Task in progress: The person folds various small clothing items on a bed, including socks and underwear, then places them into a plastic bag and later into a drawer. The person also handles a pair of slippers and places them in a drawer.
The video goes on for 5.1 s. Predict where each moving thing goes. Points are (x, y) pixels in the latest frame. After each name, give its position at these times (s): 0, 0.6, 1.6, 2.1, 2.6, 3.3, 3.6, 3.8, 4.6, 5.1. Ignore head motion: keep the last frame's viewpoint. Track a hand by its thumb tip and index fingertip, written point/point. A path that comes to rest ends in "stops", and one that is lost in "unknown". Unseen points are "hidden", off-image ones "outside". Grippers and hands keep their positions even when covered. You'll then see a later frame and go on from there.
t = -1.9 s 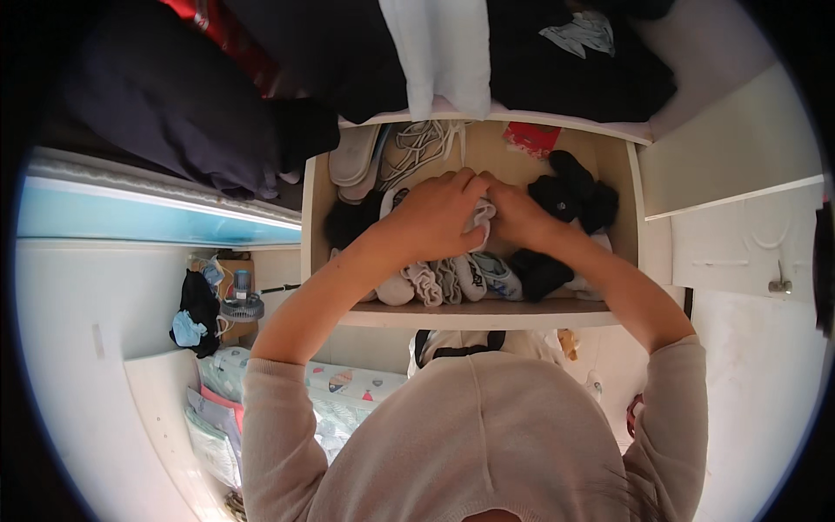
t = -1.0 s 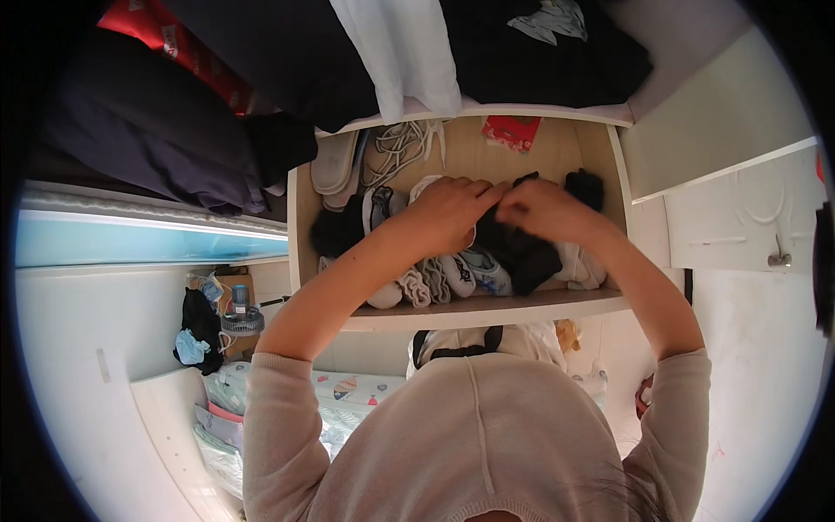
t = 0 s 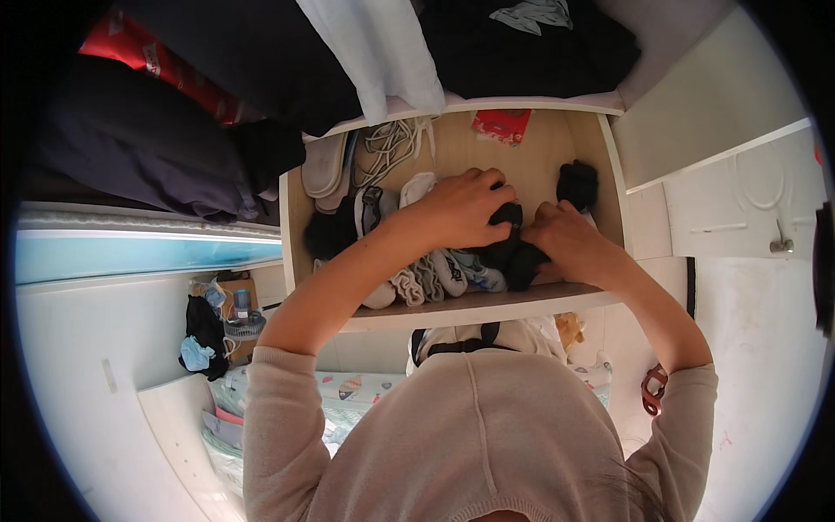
wooden drawer with white front: (451, 215) (451, 215) (451, 215) (451, 215) (451, 215) (451, 215) (447, 220) (448, 195) (445, 133) (441, 130)
black sock bundle with logo: (504, 219) (497, 226) (502, 208) (499, 195) (490, 188) (490, 188) (490, 188) (490, 188) hidden hidden
black rolled socks: (526, 261) (523, 211) (530, 211) (527, 203) (524, 199) (524, 199) (524, 199) (524, 199) hidden hidden
black sock bundle: (577, 184) (577, 184) (569, 191) (563, 203) (537, 253) (523, 263) (523, 263) (523, 263) hidden hidden
left hand: (494, 229)/(507, 199) (502, 222)/(528, 189) (504, 243)/(513, 203) (521, 246)/(526, 203) (483, 281)/(498, 269) (457, 241)/(471, 189) (416, 338)/(417, 282) (412, 296)/(415, 242) (395, 133)/(401, 94) (393, 200)/(363, 161)
right hand: (546, 269)/(533, 243) (543, 205)/(528, 178) (561, 190)/(554, 176) (577, 198)/(572, 176) (553, 247)/(551, 221) (519, 250)/(508, 205) (535, 329)/(525, 266) (537, 283)/(528, 221) (487, 119)/(486, 70) (453, 142)/(463, 92)

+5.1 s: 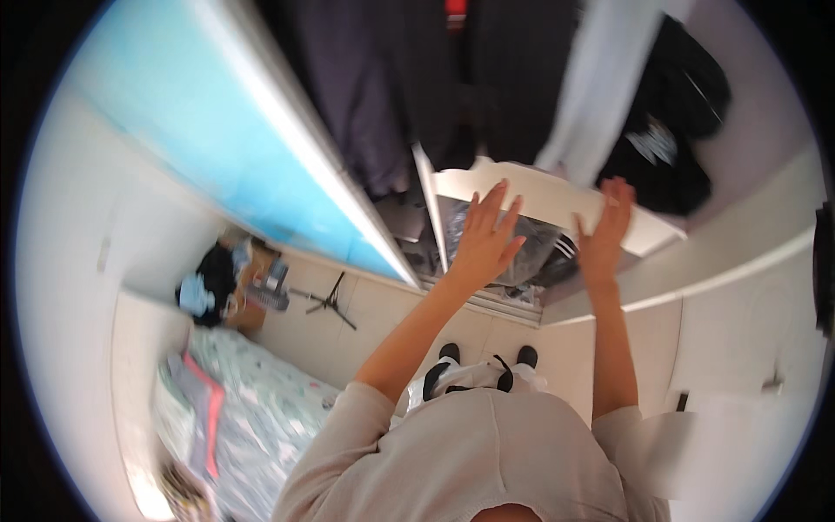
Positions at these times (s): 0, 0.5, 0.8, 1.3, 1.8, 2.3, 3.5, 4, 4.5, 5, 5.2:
left hand: (519, 239)/(517, 198) (651, 370)/(648, 350) (690, 421)/(684, 408) (701, 483)/(694, 486) outside outside unknown
right hand: (576, 216)/(604, 184) (634, 359)/(655, 349) (678, 404)/(693, 401) (695, 474)/(702, 477) (692, 515)/(692, 521) outside unknown

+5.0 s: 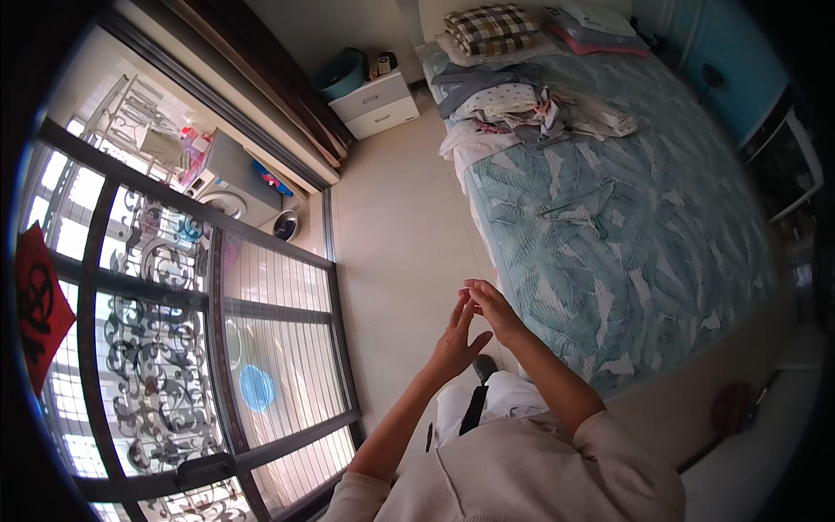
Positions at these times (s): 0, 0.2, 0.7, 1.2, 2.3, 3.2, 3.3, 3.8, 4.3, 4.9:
gray garment: (472, 82) (472, 82) (472, 82) (472, 82) (492, 81) (515, 78) (522, 74) (564, 67) (554, 157) (597, 153)
teal clothes hanger: hidden hidden hidden (529, 121) (529, 121) (570, 89) (579, 89) (624, 121) (592, 190) (628, 303)
thin green wire hangers: (581, 211) (581, 211) (581, 211) (591, 206) (632, 279) stops
left hand: (486, 336)/(473, 297) (489, 280)/(480, 241) (509, 224)/(506, 206) (538, 225)/(538, 211) (503, 95)/(507, 81) (491, 91)/(498, 85) (493, 90)/(503, 85) (561, 46)/(555, 48) (586, 154)/(574, 154) (574, 60)/(589, 78)
right hand: (474, 288)/(464, 285) (496, 231)/(489, 231) (545, 239)/(544, 243) (578, 237)/(576, 235) (539, 112)/(541, 110) (547, 69)/(541, 74) (552, 68)/(545, 73) (605, 91)/(596, 105) (585, 208)/(580, 210) (626, 307)/(620, 308)

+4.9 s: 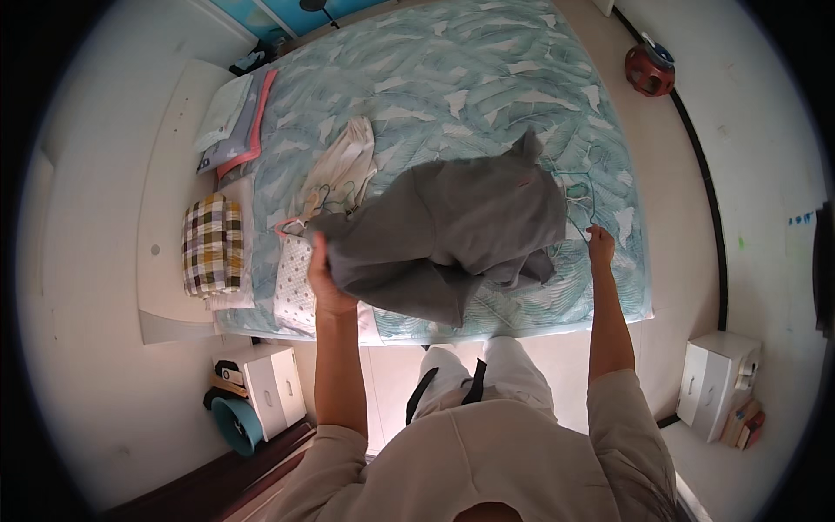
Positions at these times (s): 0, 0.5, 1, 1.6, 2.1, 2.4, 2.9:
gray garment: (444, 232) (433, 278) (423, 277) (356, 315) (308, 332) (301, 338) (291, 341)
teal clothes hanger: (581, 211) (550, 199) stops
left hand: (313, 237)/(344, 218) (357, 282)/(380, 264) (395, 318)/(379, 294) (329, 263)/(347, 247) (314, 298)/(313, 266) (333, 308)/(331, 267) (307, 306)/(303, 266)
right hand: (593, 223)/(588, 227) (531, 225)/(533, 227) (448, 245)/(458, 229) (413, 241)/(422, 220) (382, 288)/(380, 264) (361, 301)/(350, 289) (341, 276)/(340, 266)

